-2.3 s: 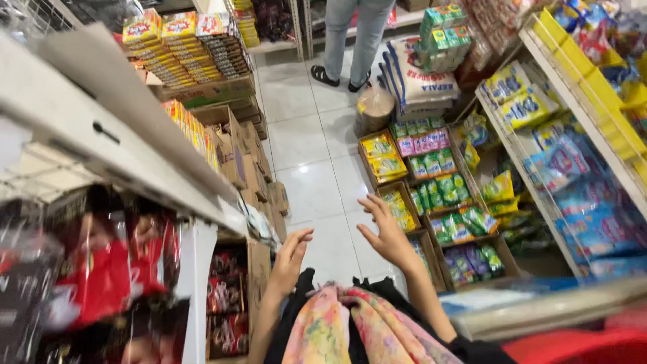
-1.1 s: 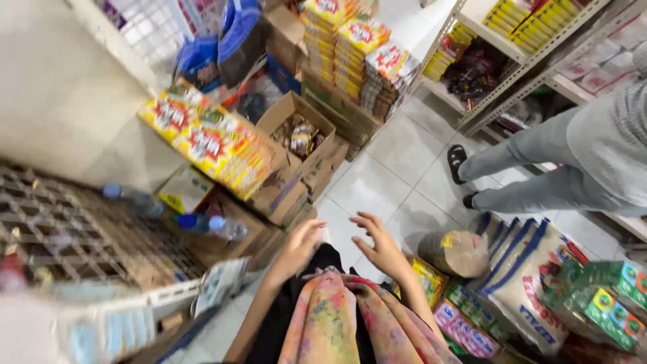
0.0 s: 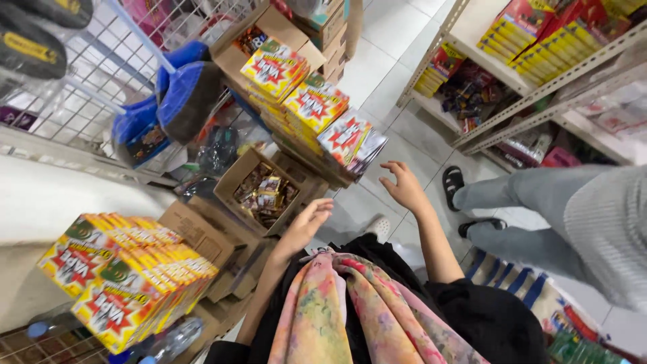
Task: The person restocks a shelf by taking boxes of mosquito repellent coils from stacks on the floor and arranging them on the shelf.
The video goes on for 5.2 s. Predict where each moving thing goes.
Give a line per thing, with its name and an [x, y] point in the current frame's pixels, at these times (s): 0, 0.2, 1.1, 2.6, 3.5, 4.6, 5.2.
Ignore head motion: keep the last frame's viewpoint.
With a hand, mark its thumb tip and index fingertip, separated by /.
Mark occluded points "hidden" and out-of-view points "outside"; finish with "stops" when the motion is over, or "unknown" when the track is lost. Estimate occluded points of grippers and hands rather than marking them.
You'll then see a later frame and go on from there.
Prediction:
white VAPE mosquito coil box: [350, 139] [350, 139] [333, 137] outside outside outside outside
left hand: [324, 217]/[330, 205] [331, 186]/[322, 171] [325, 150]/[316, 145] outside outside outside [306, 145]/[299, 143]
right hand: [382, 180]/[383, 166] [385, 154]/[388, 138] [359, 130]/[355, 117] outside outside outside [373, 65]/[362, 62]

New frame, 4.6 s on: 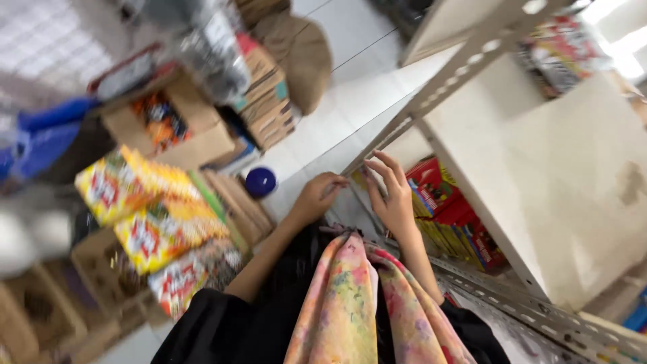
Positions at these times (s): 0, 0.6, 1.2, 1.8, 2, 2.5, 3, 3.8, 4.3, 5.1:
white VAPE mosquito coil box: [192, 278] [192, 278] [204, 269] [221, 265] [240, 264] [360, 242] [483, 194] [555, 49] [538, 45] hidden
left hand: [338, 189]/[346, 181] [155, 307]/[149, 303] [183, 292]/[180, 289] [183, 290]/[180, 266] [210, 274]/[216, 253] [343, 235]/[352, 220] [456, 205]/[468, 169] [497, 94]/[518, 54] [510, 88]/[541, 56] [411, 211]/[422, 193]
right hand: [370, 179]/[369, 163] [243, 269]/[236, 259] [211, 281]/[217, 261] [166, 302]/[157, 272] [245, 266]/[261, 234] [365, 272]/[396, 241] [460, 243]/[513, 218] [521, 81]/[566, 54] [530, 62]/[555, 69] [433, 237]/[460, 221]

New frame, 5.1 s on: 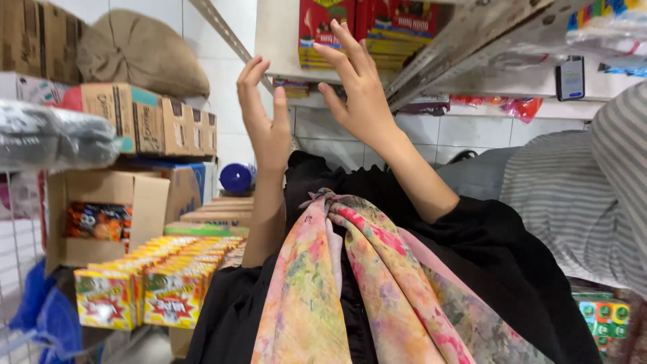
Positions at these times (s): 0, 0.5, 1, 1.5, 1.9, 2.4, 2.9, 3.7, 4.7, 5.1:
white VAPE mosquito coil box: [235, 258] [235, 258] [235, 258] [273, 263] [276, 270] [274, 260] [317, 171] outside outside outside
left hand: [277, 91]/[266, 65] [265, 190]/[252, 175] [257, 256]/[244, 246] [276, 292]/[254, 288] [277, 301]/[272, 292] [267, 300]/[255, 283] [302, 215]/[289, 191] outside outside outside
right hand: [323, 87]/[318, 47] [319, 171]/[308, 145] [304, 237]/[293, 218] [296, 285]/[290, 258] [297, 280]/[301, 260] [302, 266]/[301, 252] [296, 231]/[278, 203] outside outside outside

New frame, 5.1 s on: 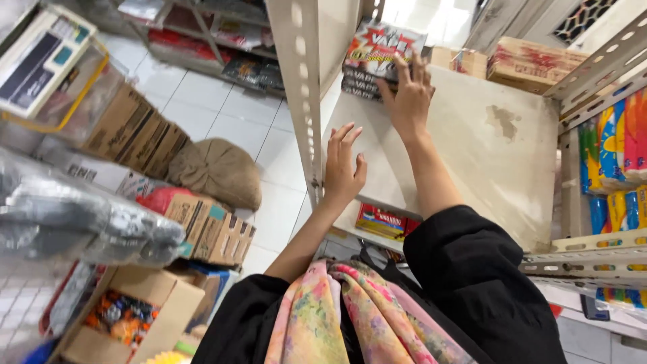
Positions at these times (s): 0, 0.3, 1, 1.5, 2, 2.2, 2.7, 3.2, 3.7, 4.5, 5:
white VAPE mosquito coil box: outside outside outside outside outside outside outside outside outside outside [311, 320]
left hand: [359, 155]/[358, 129] [350, 200]/[345, 179] outside outside outside outside outside outside outside outside [300, 356]/[295, 321]
right hand: [379, 83]/[396, 55] [367, 89]/[383, 63] [309, 339]/[299, 330] outside outside outside outside outside outside outside [383, 315]/[370, 271]

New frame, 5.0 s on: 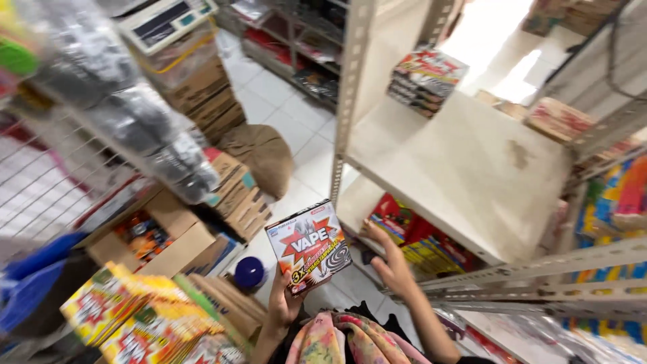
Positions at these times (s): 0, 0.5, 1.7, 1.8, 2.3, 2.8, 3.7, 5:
white VAPE mosquito coil box: [308, 246] [433, 175] [442, 56] [444, 53] stops
white VAPE mosquito coil box: [217, 351] [217, 351] [217, 351] [217, 351] [217, 351] [217, 351] [217, 351] outside
left hand: [288, 271]/[293, 250] [399, 196]/[393, 150] [416, 112]/[410, 78] [416, 109]/[409, 77] [410, 109]/[419, 83] [281, 253]/[279, 242] outside outside
right hand: [369, 259]/[370, 223] [411, 217]/[439, 192] [442, 84]/[456, 74] [443, 77]/[457, 64] [441, 72]/[463, 60] [340, 183]/[340, 176] [289, 351]/[274, 340] outside/[175, 360]

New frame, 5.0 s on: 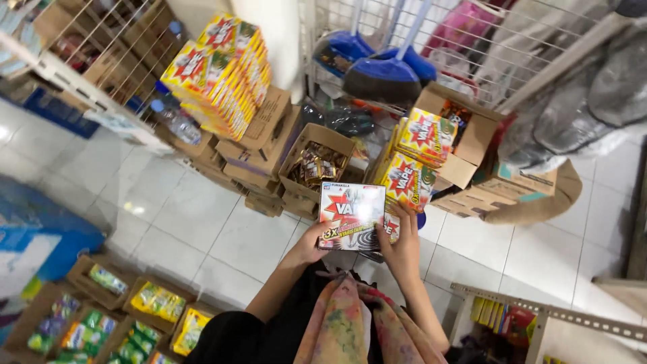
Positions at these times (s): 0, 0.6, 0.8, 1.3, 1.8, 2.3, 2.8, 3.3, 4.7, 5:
white VAPE mosquito coil box: [351, 216] [387, 222] [413, 221] [493, 293] outside outside outside outside hidden hidden
white VAPE mosquito coil box: [390, 229] [390, 229] [390, 229] [390, 229] [390, 229] hidden hidden hidden [369, 218] [370, 225]
left hand: [326, 221]/[342, 216] [356, 215]/[376, 221] [372, 216]/[389, 216] [453, 269]/[462, 276] outside outside outside outside [355, 231]/[353, 218] [356, 233]/[352, 227]
right hand: [377, 230]/[389, 211] [398, 209]/[431, 192] [363, 228]/[391, 196] [506, 306]/[536, 304] outside outside outside outside [380, 243]/[386, 237] [371, 241]/[380, 238]

